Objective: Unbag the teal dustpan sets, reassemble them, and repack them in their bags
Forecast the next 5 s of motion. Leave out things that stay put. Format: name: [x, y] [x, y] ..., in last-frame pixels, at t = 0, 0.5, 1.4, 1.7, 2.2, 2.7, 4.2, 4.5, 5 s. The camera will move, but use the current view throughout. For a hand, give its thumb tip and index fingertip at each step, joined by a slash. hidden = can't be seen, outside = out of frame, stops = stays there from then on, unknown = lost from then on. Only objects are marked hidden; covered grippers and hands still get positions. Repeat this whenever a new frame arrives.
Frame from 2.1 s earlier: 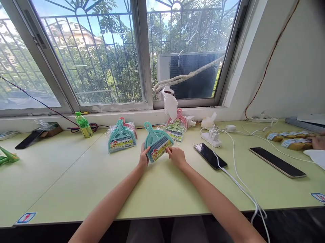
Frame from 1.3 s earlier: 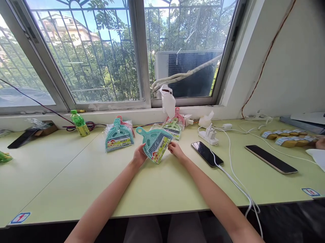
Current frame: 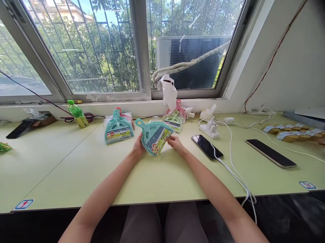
teal dustpan: [154, 135] [154, 135] [160, 131] [161, 131] [163, 129] [156, 141] [159, 138] [160, 136] [152, 139]
teal hand brush: [153, 134] [154, 134] [158, 130] [159, 129] [162, 127] [155, 139] [158, 136] [159, 133] [152, 138]
yellow printed label card: [160, 141] [162, 140] [166, 133] [167, 132] [168, 132] [163, 140] [166, 137] [166, 135] [169, 142]
clear plastic bag: [155, 136] [155, 136] [157, 133] [156, 132] [159, 129] [147, 137] hidden [99, 152] [99, 152]
left hand: [143, 133]/[147, 133] [138, 130]/[143, 131] [159, 153]/[161, 150] [159, 154]/[160, 153] [154, 144]/[155, 143] [138, 131]/[140, 128] unknown
right hand: [164, 138]/[166, 141] [165, 137]/[171, 141] [170, 133]/[176, 138] [170, 133]/[176, 138] [172, 131]/[177, 136] [165, 137]/[171, 140] [170, 136]/[173, 137] [170, 134]/[174, 136] [170, 138]/[176, 143]

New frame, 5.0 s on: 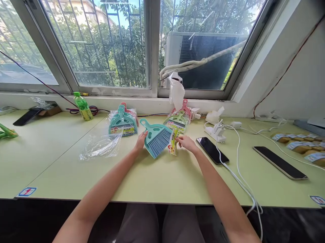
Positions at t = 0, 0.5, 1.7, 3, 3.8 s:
teal dustpan: [156, 138] [158, 144] [158, 145] [159, 147] [154, 153]
teal hand brush: [156, 137] [158, 143] [159, 144] [191, 136] [186, 150]
yellow printed label card: [174, 142] [193, 144] stops
left hand: [149, 131]/[151, 133] [154, 135]/[155, 139] [153, 135]/[156, 138] [153, 137]/[153, 141] [147, 134]/[148, 140]
right hand: [174, 138]/[180, 144] [178, 136]/[177, 131] [177, 139]/[172, 133] [187, 127]/[186, 132] [189, 138]/[191, 140]

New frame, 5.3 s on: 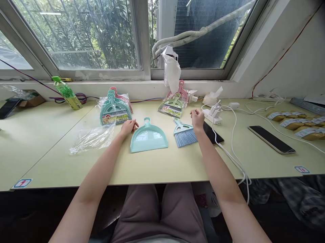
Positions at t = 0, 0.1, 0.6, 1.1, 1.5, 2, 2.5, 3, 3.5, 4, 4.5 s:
teal dustpan: [149, 138] [149, 138] [149, 139] [148, 137] [164, 135] [167, 135] [168, 137] [170, 136] [170, 135] [165, 131] [149, 120]
teal hand brush: [183, 133] [183, 133] [181, 135] [180, 132] [167, 139] [169, 139] [169, 138] [171, 137] [171, 137] [164, 133] [149, 119]
left hand: [137, 120]/[138, 127] [139, 121]/[139, 128] [144, 126]/[141, 130] [144, 126]/[141, 130] [154, 131]/[151, 138] [151, 131]/[156, 125] [153, 131]/[158, 128] [155, 132]/[159, 130] [154, 130]/[158, 129] [161, 131]/[160, 123] [143, 120]/[142, 118]

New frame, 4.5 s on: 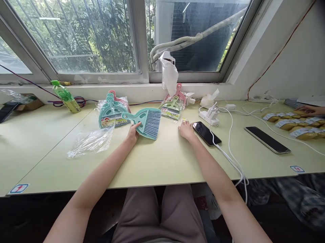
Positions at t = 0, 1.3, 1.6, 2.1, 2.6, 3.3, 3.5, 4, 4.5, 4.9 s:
yellow printed label card: [184, 122] [165, 132] [166, 134] [171, 132] [169, 130] [155, 124] [150, 126] [152, 124] [155, 125] [152, 121]
right hand: [179, 127]/[182, 123] [165, 135]/[165, 130] [172, 133]/[168, 131] [173, 132]/[174, 128] [175, 127]/[173, 128] [166, 122]/[165, 121] [162, 124]/[161, 123] [163, 123]/[161, 122] [165, 120]/[166, 120] [165, 118]/[168, 121]

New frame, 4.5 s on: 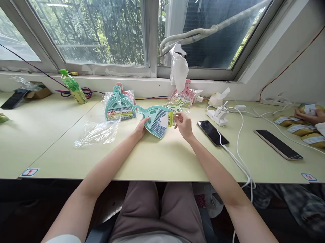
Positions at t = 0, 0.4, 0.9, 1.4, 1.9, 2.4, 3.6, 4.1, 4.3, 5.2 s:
teal dustpan: [156, 120] [156, 120] [160, 121] [160, 116] [158, 117] [161, 119] [171, 115] [176, 113] [175, 112] [165, 118]
teal hand brush: [155, 120] [156, 120] [160, 119] [159, 116] [157, 116] [160, 117] [170, 113] [175, 112] [173, 111] [163, 116]
yellow printed label card: [168, 119] [169, 115] [168, 126] [167, 120] [165, 118] [168, 120] [176, 116] [183, 116] [181, 113] [170, 118]
clear plastic bag: [99, 133] [99, 133] [99, 133] [99, 133] [99, 133] [99, 133] [128, 106] [146, 118] [142, 116] [140, 110]
left hand: [151, 117]/[151, 116] [151, 117]/[152, 116] [161, 127]/[157, 117] [163, 126]/[155, 118] [162, 125]/[156, 117] [162, 126]/[157, 118] [125, 118]/[135, 115] [154, 124]/[152, 120] [148, 123]/[148, 125] [135, 112]/[136, 111]
right hand: [172, 116]/[173, 116] [174, 114]/[176, 117] [175, 117]/[178, 120] [173, 116]/[180, 110] [167, 121]/[169, 120] [168, 121]/[167, 120] [175, 119]/[177, 118] [180, 118]/[182, 118] [180, 116]/[181, 115] [171, 119]/[172, 117]

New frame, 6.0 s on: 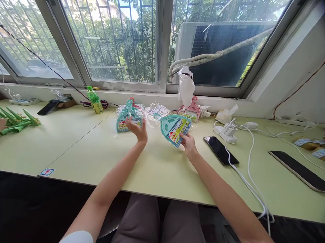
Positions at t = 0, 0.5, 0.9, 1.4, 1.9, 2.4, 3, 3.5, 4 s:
yellow printed label card: [179, 130] [179, 129] [178, 129] [179, 128] [177, 129] [179, 127] [180, 129] [181, 132] [184, 138]
clear plastic bag: [157, 115] [169, 119] [167, 120] [168, 120] [166, 120] [170, 121] [172, 121] [174, 123] [178, 127]
left hand: [144, 119]/[135, 116] [164, 128]/[168, 130] [167, 131]/[171, 130] [172, 135]/[176, 135] [172, 136]/[177, 134] [167, 129]/[166, 127] [174, 135]/[173, 131] [175, 137]/[173, 134] [180, 144]/[179, 139]
right hand: [179, 133]/[180, 132] [180, 131]/[180, 131] [179, 131]/[180, 130] [180, 130]/[180, 128] [178, 130]/[179, 128] [179, 131]/[180, 129] [180, 131]/[181, 129] [184, 128]/[185, 128] [192, 127]/[193, 129]

